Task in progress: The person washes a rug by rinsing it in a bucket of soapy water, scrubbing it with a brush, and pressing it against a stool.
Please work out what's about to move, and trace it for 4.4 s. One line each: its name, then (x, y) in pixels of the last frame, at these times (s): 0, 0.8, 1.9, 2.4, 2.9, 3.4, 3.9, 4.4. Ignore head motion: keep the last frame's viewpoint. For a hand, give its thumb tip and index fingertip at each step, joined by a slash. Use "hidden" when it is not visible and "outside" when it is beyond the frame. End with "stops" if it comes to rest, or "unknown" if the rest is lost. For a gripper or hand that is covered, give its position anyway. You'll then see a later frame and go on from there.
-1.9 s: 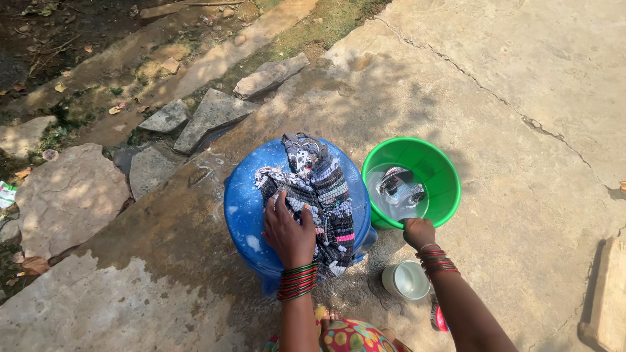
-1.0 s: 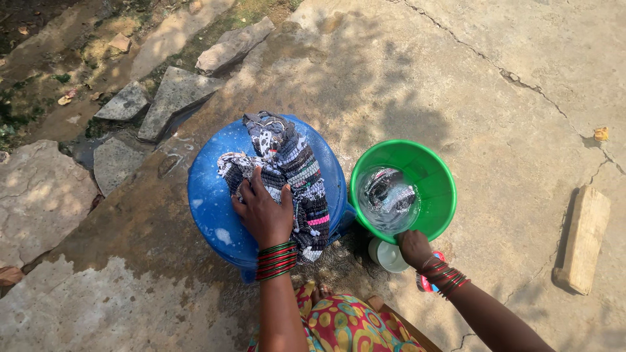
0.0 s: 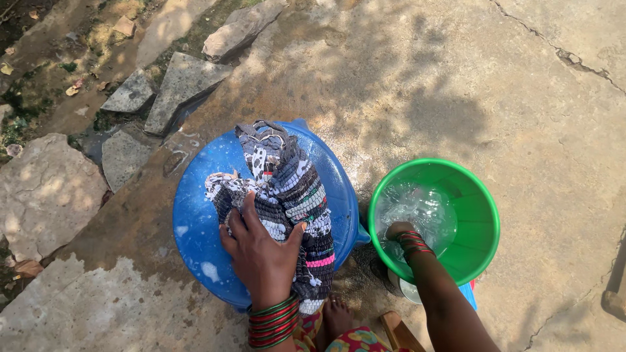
dark striped rag rug with spotted patches: (284, 200) (282, 206) (286, 203) (286, 206) (335, 258) (319, 262) (313, 236) (449, 235)
rag rug with blue, pink and black stripes: (381, 287) (371, 228) (461, 316) (429, 230) (272, 170) outside outside outside
left hand: (302, 228)/(248, 195) (299, 230)/(249, 197) (299, 228)/(252, 194) (293, 228)/(258, 195) (324, 240)/(299, 210) (317, 239)/(289, 200) (260, 235)/(275, 198) (294, 214)/(271, 185)
right hand: (381, 238)/(393, 212) (417, 214)/(413, 194) (585, 246)/(576, 210) (570, 210)/(591, 143) (168, 268)/(55, 201) (228, 244)/(197, 209) (288, 261)/(299, 201) (463, 223)/(476, 185)

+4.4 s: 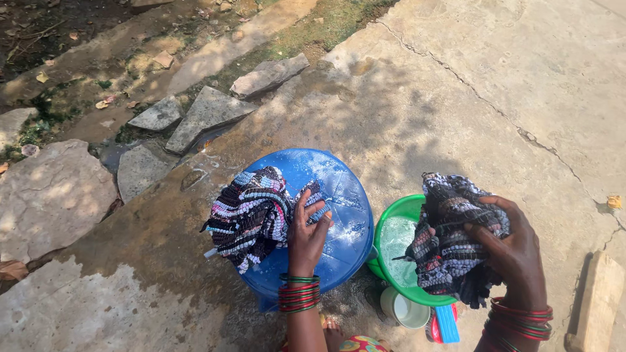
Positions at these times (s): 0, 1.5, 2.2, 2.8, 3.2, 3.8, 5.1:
dark striped rag rug with spotted patches: (456, 240) (412, 238) (431, 240) (450, 241) (515, 245) hidden (412, 239)
left hand: (328, 214)/(307, 190) (332, 210)/(320, 200) stops
right hand: (467, 230)/(477, 202) (466, 198)/(460, 212) (380, 247)/(392, 246) (527, 252)/(535, 257) (574, 259)/(572, 246) (385, 265)/(388, 262) (426, 248)/(420, 244)

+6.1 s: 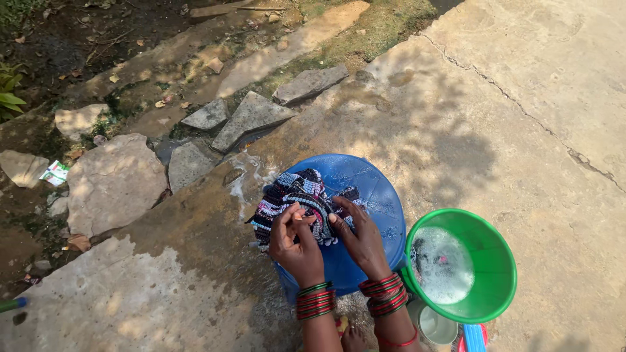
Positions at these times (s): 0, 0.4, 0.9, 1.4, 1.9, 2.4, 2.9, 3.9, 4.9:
rag rug with blue, pink and black stripes: (298, 205) (306, 219) (349, 233) (340, 255) (333, 231) (331, 226) (332, 222) (325, 226) (336, 237)
left hand: (296, 213)/(296, 204) (281, 222)/(249, 219) (313, 227)/(281, 199) (267, 271)/(221, 250) (304, 221)/(281, 206) (298, 238)/(265, 221) (321, 226)/(287, 206) (331, 217)/(314, 199) (328, 215)/(322, 221)
right hand: (331, 220)/(339, 200) (349, 236)/(356, 222) (417, 223)/(422, 213) (461, 243)/(476, 235) (404, 208)/(407, 196) (374, 213)/(387, 194) (343, 211)/(358, 189) (348, 207)/(352, 205) (340, 213)/(347, 211)

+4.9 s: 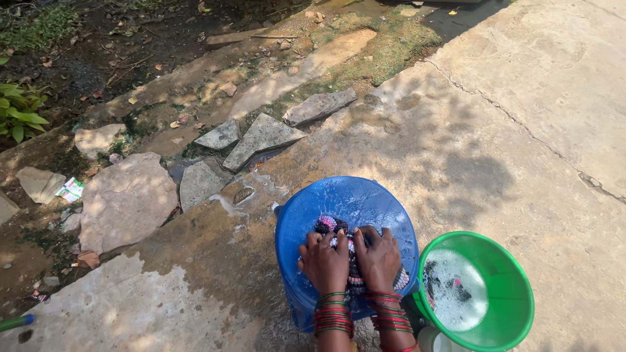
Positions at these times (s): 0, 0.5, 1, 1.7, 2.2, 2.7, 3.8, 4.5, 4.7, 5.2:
rag rug with blue, pink and black stripes: (349, 252) (351, 256) (354, 252) (351, 261) (353, 266) (345, 268) (342, 242) (353, 240) (355, 239) (375, 142)
left hand: (341, 230)/(335, 236) (353, 229)/(338, 221) (350, 232)/(340, 229) (348, 233)/(340, 237) (359, 229)/(339, 230) (337, 231)/(326, 235) (311, 251)/(285, 256) (281, 248)/(263, 219) (284, 246)/(260, 210) (248, 200)/(184, 145)
right hand: (353, 228)/(360, 226) (358, 227)/(357, 216) (359, 230)/(364, 224) (352, 230)/(359, 228) (352, 240)/(364, 222) (336, 242)/(350, 234) (415, 246)/(439, 226) (467, 227)/(473, 213) (447, 202)/(454, 189) (541, 125)/(570, 100)

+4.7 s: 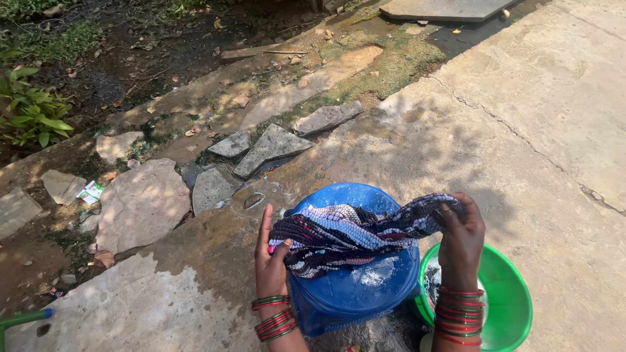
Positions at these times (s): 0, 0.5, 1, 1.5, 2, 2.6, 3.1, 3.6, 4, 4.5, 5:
rag rug with blue, pink and black stripes: (357, 237) (375, 143) (350, 230) (349, 228) (347, 227) stops
left hand: (291, 241)/(271, 207) (264, 190)/(210, 142) (325, 267)/(303, 258) (289, 282)/(284, 274) (342, 249)/(308, 229) (342, 267)/(304, 230) (330, 260)/(296, 230) (300, 239)/(279, 227) (297, 238)/(277, 231) (300, 242)/(282, 232) (304, 241)/(288, 234)
right hand: (444, 205)/(450, 192) (521, 130)/(544, 109) (440, 245)/(438, 235) (454, 254)/(452, 245) (333, 214)/(343, 190) (331, 198)/(341, 172) (318, 219)/(317, 190) (290, 257)/(279, 225) (286, 263)/(278, 230) (305, 261)/(296, 230) (320, 266)/(318, 228)

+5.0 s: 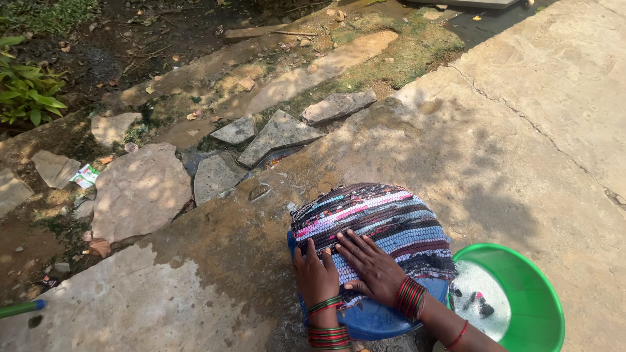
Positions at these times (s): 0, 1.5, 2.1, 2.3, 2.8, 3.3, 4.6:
right hand: (346, 281)/(344, 238) (375, 263)/(392, 233) (403, 259)/(422, 234) (375, 268)/(388, 240) (408, 248)/(408, 229) (407, 249)/(404, 238) (383, 266)/(369, 242)

